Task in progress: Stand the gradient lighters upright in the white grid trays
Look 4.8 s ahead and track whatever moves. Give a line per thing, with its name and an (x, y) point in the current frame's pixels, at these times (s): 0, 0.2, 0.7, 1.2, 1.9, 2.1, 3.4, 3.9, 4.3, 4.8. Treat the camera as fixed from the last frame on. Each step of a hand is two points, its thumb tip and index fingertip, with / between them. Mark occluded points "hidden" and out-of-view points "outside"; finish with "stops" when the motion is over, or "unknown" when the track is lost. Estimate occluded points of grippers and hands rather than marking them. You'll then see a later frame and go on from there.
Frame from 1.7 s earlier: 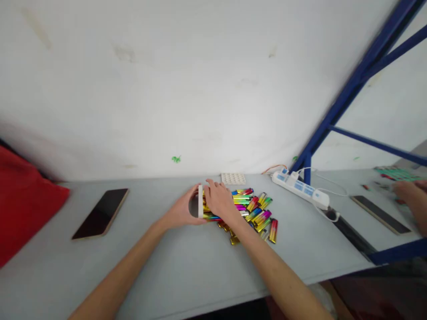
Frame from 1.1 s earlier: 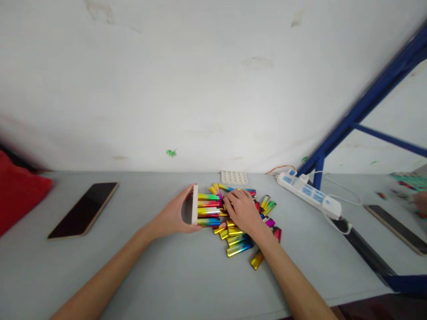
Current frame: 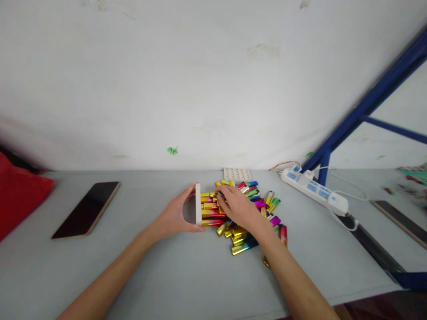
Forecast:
white grid tray: (198, 204) (200, 204) (201, 205) (197, 205) (185, 183) (192, 181) (209, 174) stops
white grid tray: (238, 174) (238, 174) (238, 174) (238, 174) (238, 174) (238, 174) (237, 167) (167, 247) (182, 249) (189, 223)
bunch of gradient lighters: (211, 210) (207, 221) hidden hidden hidden hidden hidden hidden hidden hidden
blue-gold gradient lighter: hidden hidden hidden hidden hidden hidden hidden hidden (254, 179) (261, 168)
left hand: (203, 231)/(199, 183) (206, 231)/(199, 184) (206, 230)/(198, 181) (200, 228)/(200, 188) (182, 197)/(181, 183) (189, 193)/(188, 180) (211, 194)/(204, 168) (160, 260)/(162, 229) (174, 263)/(181, 233) (184, 234)/(189, 212)
right hand: (216, 195)/(213, 196) (202, 204)/(198, 200) (201, 207)/(198, 195) (196, 212)/(196, 205) (244, 180)/(242, 176) (246, 180)/(244, 182) (253, 169)/(250, 163) (234, 193)/(229, 188) (255, 181)/(251, 180) (264, 165)/(264, 165)

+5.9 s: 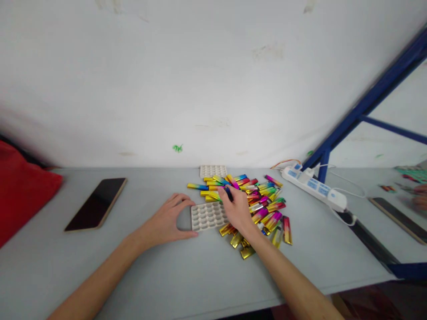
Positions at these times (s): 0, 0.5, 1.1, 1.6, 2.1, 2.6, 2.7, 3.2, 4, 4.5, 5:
blue-gold gradient lighter: (228, 193) (223, 198) (200, 200) (197, 201) stops
red-gold gradient lighter: hidden hidden hidden hidden hidden (241, 213) (241, 211) (221, 186) (216, 197) (213, 199) (211, 203)
right hand: (217, 188)/(219, 200) (212, 194)/(214, 203) (200, 201)/(201, 204) (193, 204)/(200, 207) (228, 188)/(220, 188) (239, 216)/(241, 212) (239, 213)/(241, 209) (218, 177)/(218, 183) (211, 183)/(216, 205) (207, 195)/(216, 212) (205, 194)/(207, 204)

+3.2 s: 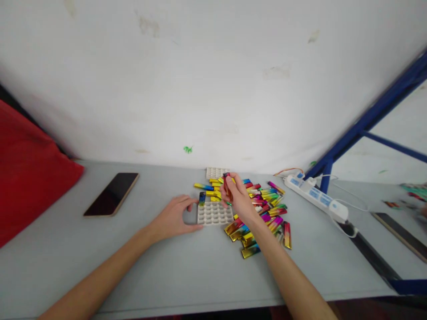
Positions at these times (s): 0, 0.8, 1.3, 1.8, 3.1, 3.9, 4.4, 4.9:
red-gold gradient lighter: (227, 186) (222, 196) (218, 197) (216, 201) (203, 200) stops
blue-gold gradient lighter: hidden hidden hidden hidden (230, 186) (228, 192) (225, 198) (223, 199)
right hand: (226, 177)/(224, 183) (218, 182)/(221, 205) (213, 193)/(220, 211) (211, 193)/(212, 203) (228, 186)/(229, 184) (230, 180)/(226, 186) (231, 180)/(223, 205) (226, 182)/(220, 206)

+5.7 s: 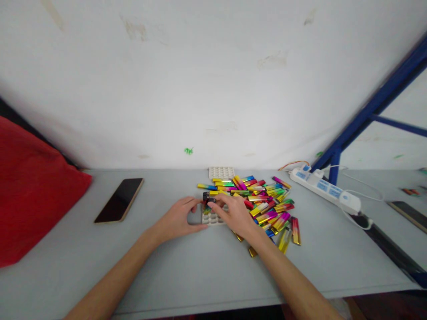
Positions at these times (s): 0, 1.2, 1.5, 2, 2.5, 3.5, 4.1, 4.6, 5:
silver-gold gradient lighter: hidden (259, 186) (259, 188) (258, 177) (237, 186) (228, 195) (209, 210) stops
left hand: (207, 225)/(199, 214) (207, 225)/(199, 214) (207, 224)/(199, 212) (206, 224)/(200, 211) (207, 223)/(201, 211) (207, 224)/(200, 212) (207, 224)/(199, 215) (206, 222)/(198, 214) (207, 222)/(203, 205)
right hand: (207, 202)/(210, 204) (261, 184)/(258, 183) (258, 190)/(255, 185) (258, 171)/(257, 176) (231, 184)/(231, 188) (221, 192)/(224, 202) (206, 212)/(211, 214) (201, 216)/(209, 214) (274, 198)/(271, 204)

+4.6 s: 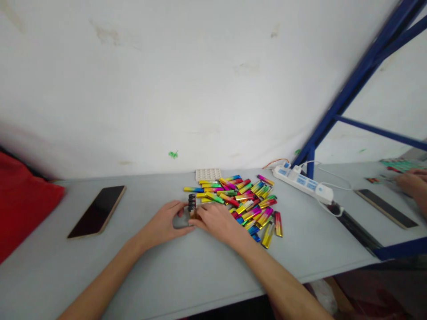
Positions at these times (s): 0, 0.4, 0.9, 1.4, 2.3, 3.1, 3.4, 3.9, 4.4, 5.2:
red-gold gradient lighter: (278, 224) (280, 220) (282, 217) (225, 183) (201, 198) (191, 218) (193, 218) (183, 222) stops
magenta-gold gradient lighter: hidden hidden hidden hidden hidden hidden hidden hidden (265, 217) (235, 188)
left hand: (194, 226)/(186, 218) (195, 225)/(190, 209) (196, 225)/(191, 208) (196, 226)/(192, 208) (197, 228)/(191, 213) (196, 227)/(188, 218) stops
right hand: (188, 220)/(196, 217) (257, 196)/(255, 202) (277, 210)/(276, 209) (217, 179)/(222, 191) (204, 198)/(206, 207) (190, 223)/(196, 222) (189, 222)/(196, 220) (230, 193)/(231, 201) (254, 215)/(267, 205) (237, 178)/(235, 180)

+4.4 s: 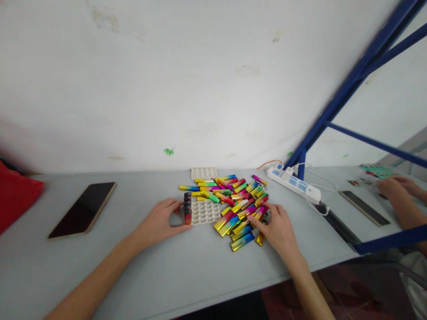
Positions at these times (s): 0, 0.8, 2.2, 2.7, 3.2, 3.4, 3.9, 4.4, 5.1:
white grid tray: (204, 212) (204, 213) (199, 216) (199, 216) (200, 216) (195, 217) (197, 213) stops
magenta-gold gradient lighter: (259, 216) (233, 187) (203, 199) (196, 200) (188, 200) stops
red-gold gradient lighter: hidden hidden hidden hidden hidden hidden (222, 198) (230, 193) (215, 199)
left hand: (191, 225)/(183, 213) (192, 226)/(183, 214) (188, 229)/(183, 213) (187, 229)/(183, 213) (187, 229)/(180, 215) (183, 230)/(179, 213) (185, 229)/(176, 215) stops
right hand: (249, 214)/(260, 204) (234, 177)/(232, 179) (197, 196)/(205, 205) (190, 201)/(197, 206) (197, 199)/(193, 190) (201, 201)/(194, 196) (216, 203)/(217, 197) (222, 182)/(225, 183) (208, 188)/(210, 195)

